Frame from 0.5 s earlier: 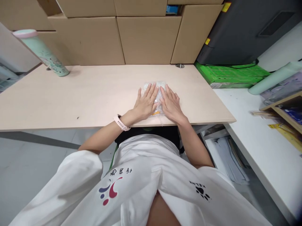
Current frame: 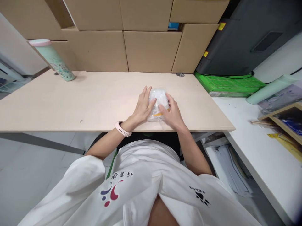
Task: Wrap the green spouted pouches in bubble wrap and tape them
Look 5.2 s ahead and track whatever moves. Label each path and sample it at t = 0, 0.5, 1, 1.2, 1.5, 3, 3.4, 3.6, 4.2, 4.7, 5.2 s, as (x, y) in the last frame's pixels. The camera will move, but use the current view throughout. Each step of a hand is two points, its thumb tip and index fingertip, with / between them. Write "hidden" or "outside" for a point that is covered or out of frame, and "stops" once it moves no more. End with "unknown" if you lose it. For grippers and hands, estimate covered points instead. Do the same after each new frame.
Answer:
green and white spouted pouch: hidden hidden (148, 102) (147, 99) (144, 94) (150, 110) (150, 110) (149, 109) (131, 108) (131, 107) (136, 104)
clear bubble wrap sheet: (158, 104) (159, 94) (159, 93) (163, 88) (166, 90) (181, 101) (175, 105) (175, 105) (175, 105) (175, 105) (177, 103)
left hand: (157, 100)/(152, 88) (151, 94)/(145, 80) (153, 98)/(153, 91) (164, 119)/(166, 113) (156, 106)/(156, 104) (115, 113)/(119, 101) (137, 116)/(139, 110) (143, 112)/(143, 101) (121, 109)/(125, 101) (120, 107)/(115, 98) (135, 106)/(134, 100)
right hand: (157, 107)/(165, 93) (166, 100)/(163, 94) (180, 84)/(181, 82) (186, 85)/(189, 81) (191, 92)/(194, 88) (224, 98)/(236, 92) (160, 110)/(156, 104) (156, 113)/(152, 107) (156, 114)/(153, 107) (130, 116)/(127, 111) (140, 108)/(138, 105)

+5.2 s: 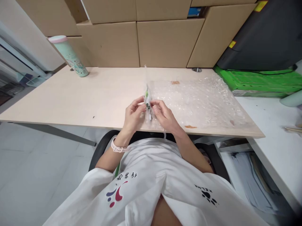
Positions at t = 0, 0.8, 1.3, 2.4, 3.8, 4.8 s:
green and white spouted pouch: (148, 102) (163, 108) (161, 104) (171, 105) (179, 108) (176, 107)
clear bubble wrap sheet: (194, 104) (199, 103) (196, 105) (191, 102) (183, 104) (176, 103)
left hand: (147, 104)/(146, 98) (156, 111)/(155, 101) (163, 108)/(159, 100) (170, 117)/(162, 102) (190, 134)/(194, 123) (184, 126)/(183, 128)
right hand: (153, 107)/(150, 104) (172, 112)/(171, 107) (169, 114)/(166, 112) (176, 119)/(173, 114) (205, 115)/(209, 116) (192, 117)/(190, 113)

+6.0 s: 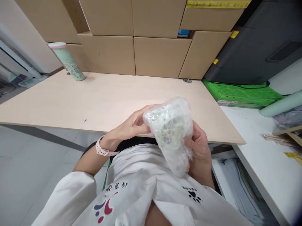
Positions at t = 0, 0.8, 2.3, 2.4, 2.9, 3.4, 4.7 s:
green and white spouted pouch: (170, 127) (156, 113) (164, 103) (165, 108) (161, 105) (152, 108) (140, 111)
clear bubble wrap sheet: (171, 133) (156, 115) (168, 90) (173, 98) (185, 92) (200, 102) (180, 114)
left hand: (156, 129)/(165, 106) (159, 116)/(156, 100) (157, 118)/(141, 99) (148, 114)/(134, 100) (154, 114)/(155, 101) (155, 122)/(155, 111) (135, 116)/(129, 105)
right hand: (182, 136)/(180, 116) (156, 118)/(155, 103) (189, 92)/(190, 95) (197, 91)/(198, 93) (213, 89)/(214, 92) (245, 95)/(244, 99) (144, 125)/(142, 116)

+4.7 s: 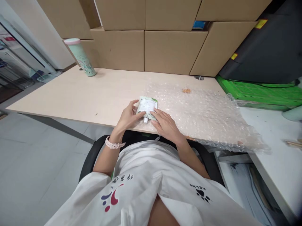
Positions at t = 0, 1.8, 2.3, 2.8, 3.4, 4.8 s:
green and white spouted pouch: (147, 107) (146, 109) (146, 109) (146, 109) (144, 109) (155, 108)
clear bubble wrap sheet: (196, 116) (196, 116) (196, 116) (196, 116) (188, 110) (181, 107)

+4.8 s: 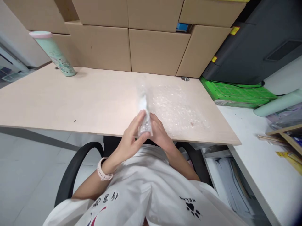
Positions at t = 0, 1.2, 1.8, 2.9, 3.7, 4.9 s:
green and white spouted pouch: (144, 111) (140, 109) (149, 111) (151, 116) (150, 138) (147, 116)
clear bubble wrap sheet: (168, 110) (156, 110) (154, 109) (153, 110) (143, 125) (146, 120)
left hand: (148, 133)/(146, 113) (138, 127)/(132, 115) (151, 126)/(157, 119) (150, 129)/(152, 129) (132, 121)/(141, 103) (148, 125)/(143, 105)
right hand: (143, 125)/(139, 121) (137, 145)/(139, 119) (172, 129)/(175, 121) (164, 118)/(165, 113) (159, 138)/(150, 128) (150, 118)/(156, 104)

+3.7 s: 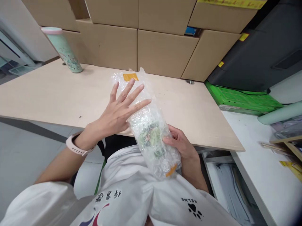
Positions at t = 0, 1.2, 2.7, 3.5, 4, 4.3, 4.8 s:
green and white spouted pouch: (152, 138) (151, 116) (152, 113) (144, 109) (141, 114) (145, 113) (127, 110)
clear bubble wrap sheet: (147, 124) (150, 120) (164, 100) (179, 96) (181, 108) (181, 113) (177, 115)
left hand: (137, 119)/(147, 103) (152, 125)/(148, 104) (152, 129)/(142, 107) (140, 118)/(139, 117) (143, 127)/(142, 121) (138, 123)/(137, 115) (127, 125)/(125, 119)
right hand: (164, 138)/(155, 128) (155, 118)/(161, 105) (169, 107)/(168, 107) (218, 89)/(218, 89) (219, 108)/(224, 109) (221, 111)/(226, 110) (222, 114)/(234, 106)

